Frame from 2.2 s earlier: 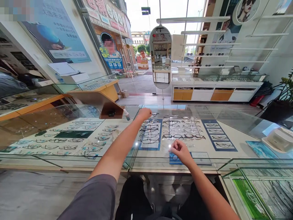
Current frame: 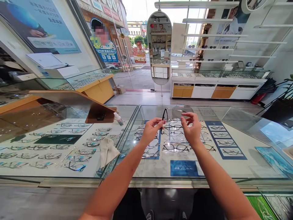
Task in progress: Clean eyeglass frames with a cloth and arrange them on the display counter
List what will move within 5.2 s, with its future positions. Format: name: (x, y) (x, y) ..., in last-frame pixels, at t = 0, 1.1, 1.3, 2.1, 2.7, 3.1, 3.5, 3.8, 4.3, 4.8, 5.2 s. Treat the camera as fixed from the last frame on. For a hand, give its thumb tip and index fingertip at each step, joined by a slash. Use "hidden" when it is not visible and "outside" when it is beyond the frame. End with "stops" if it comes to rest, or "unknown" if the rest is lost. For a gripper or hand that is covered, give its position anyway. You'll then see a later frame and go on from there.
black round-frame eyeglasses: (164, 121) (159, 118) (153, 114) (170, 122) (175, 119) (175, 120) (175, 121) (173, 123) (167, 128) (173, 123) (174, 123)
small white spray bottle: (118, 119) (118, 119) (118, 119) (118, 119) (117, 119) (120, 118) (141, 116) (148, 123) (159, 127) (160, 129) (162, 130)
left hand: (165, 121)/(165, 123) (160, 118)/(160, 118) (154, 114)/(154, 114) (170, 128)/(166, 125) (122, 117)/(114, 114) (126, 119)/(122, 117) (138, 108)/(144, 117) (142, 110)/(151, 128) (161, 121)/(159, 131) (163, 123)/(160, 133) (168, 126)/(161, 136)
right hand: (182, 118)/(184, 115) (176, 123)/(176, 119) (174, 123)/(174, 122) (165, 132)/(163, 125) (174, 124)/(169, 122) (172, 125)/(169, 122) (173, 124)/(169, 122) (173, 124)/(168, 126) (167, 130)/(161, 135) (174, 123)/(167, 126) (175, 122)/(167, 124)

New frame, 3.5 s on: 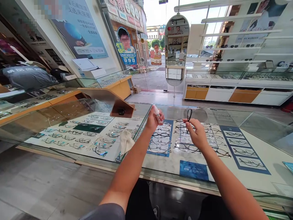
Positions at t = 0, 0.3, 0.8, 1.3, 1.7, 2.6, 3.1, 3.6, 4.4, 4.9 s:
black round-frame eyeglasses: (189, 120) (187, 122) (180, 126) (187, 122) stops
small white spray bottle: (157, 113) (163, 119) (173, 125) (174, 126) (175, 128) (137, 114) stops
left hand: (154, 105)/(159, 114) (159, 107)/(165, 124) (175, 118)/(172, 129) (177, 121)/(173, 130) (181, 125)/(174, 133) (141, 117)/(139, 114) (136, 115)/(128, 110) (128, 138)/(125, 138) (127, 134)/(125, 136) (116, 130)/(116, 133)
right hand: (187, 123)/(183, 121) (186, 123)/(181, 125) (181, 128)/(174, 132) (188, 122)/(180, 124) stops

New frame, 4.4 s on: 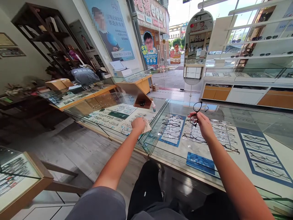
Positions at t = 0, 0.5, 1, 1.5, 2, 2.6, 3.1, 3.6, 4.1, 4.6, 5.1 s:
black round-frame eyeglasses: (196, 114) (196, 114) (194, 114) (193, 114) (190, 115) (190, 116) (191, 117) (192, 116) (201, 96) (198, 96) (198, 95)
beige cleaning cloth: (146, 126) (140, 125) (170, 111) (190, 104) (190, 107) (188, 111) (186, 113) (187, 112) (190, 92) (188, 91) (187, 92)
left hand: (145, 121)/(143, 122) (138, 116)/(137, 118) (168, 102)/(165, 105) (190, 107)/(185, 109) (189, 109)/(187, 107) (189, 109)/(192, 113) (192, 114)/(190, 113) (193, 114)/(193, 110) (203, 95)/(198, 88) (193, 83)/(194, 91) (198, 95)/(196, 89)
right hand: (196, 113)/(190, 115) (197, 113)/(190, 115) (195, 113)/(188, 116) (193, 112)/(187, 118) (190, 115)/(184, 121) (190, 116)/(185, 122) (190, 117)/(186, 123) (190, 116)/(187, 122) (198, 95)/(193, 106) (196, 96)/(192, 104) (196, 94)/(194, 102)

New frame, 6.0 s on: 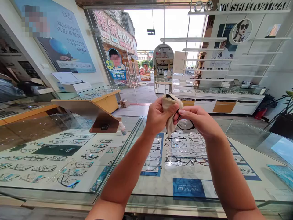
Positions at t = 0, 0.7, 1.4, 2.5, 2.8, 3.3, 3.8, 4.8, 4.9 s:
black round-frame eyeglasses: (179, 112) (178, 112) (177, 109) (181, 100) stops
beige cleaning cloth: (171, 111) (169, 113) (169, 109) (170, 115) (173, 118) (173, 119) (175, 119) stops
left hand: (181, 105)/(175, 104) (175, 110)/(173, 104) (163, 92)/(168, 100) (170, 97)/(174, 100) (174, 100)/(179, 100) (174, 99)/(174, 100) (180, 102)/(181, 107) (186, 112)/(185, 104) (185, 109)/(186, 105)
right hand: (178, 111)/(176, 123) (177, 109)/(175, 119) (176, 106)/(172, 114) (181, 101)/(175, 102) (181, 100)/(176, 101) (181, 99)/(176, 99) (181, 99)/(175, 100) (183, 98)/(177, 99) (183, 98)/(177, 99)

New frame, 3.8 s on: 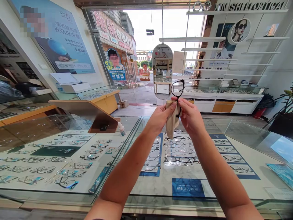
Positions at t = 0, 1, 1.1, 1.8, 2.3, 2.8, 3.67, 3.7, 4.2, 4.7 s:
left hand: (177, 102)/(179, 107) (184, 112)/(183, 104) (183, 109)/(183, 105) (180, 104)/(181, 102) (184, 110)/(176, 106) (183, 108)/(176, 107) (184, 112)/(179, 104) (184, 111)/(179, 103) (175, 100)/(176, 102) (179, 111)/(181, 107)
right hand: (178, 99)/(172, 100) (180, 98)/(174, 99) (180, 98)/(174, 99) (179, 98)/(172, 98) (177, 99)/(172, 100) (178, 100)/(173, 100) (178, 98)/(173, 99) (178, 99)/(173, 99) (176, 101)/(176, 111) (180, 99)/(177, 100)

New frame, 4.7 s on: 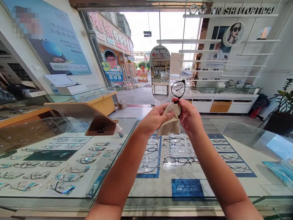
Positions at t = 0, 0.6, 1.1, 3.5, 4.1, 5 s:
black round-frame eyeglasses: (178, 99) (176, 100) (187, 96) (196, 192) outside outside
beige cleaning cloth: (170, 120) (171, 120) (167, 116) (98, 180) outside outside
left hand: (178, 112)/(180, 108) (178, 104)/(176, 109) (167, 99)/(170, 104) (102, 159)/(95, 156) outside/(148, 200) outside/(152, 212)
right hand: (179, 100)/(176, 101) (176, 101)/(171, 101) (186, 96)/(184, 97) (200, 196)/(196, 201) outside outside

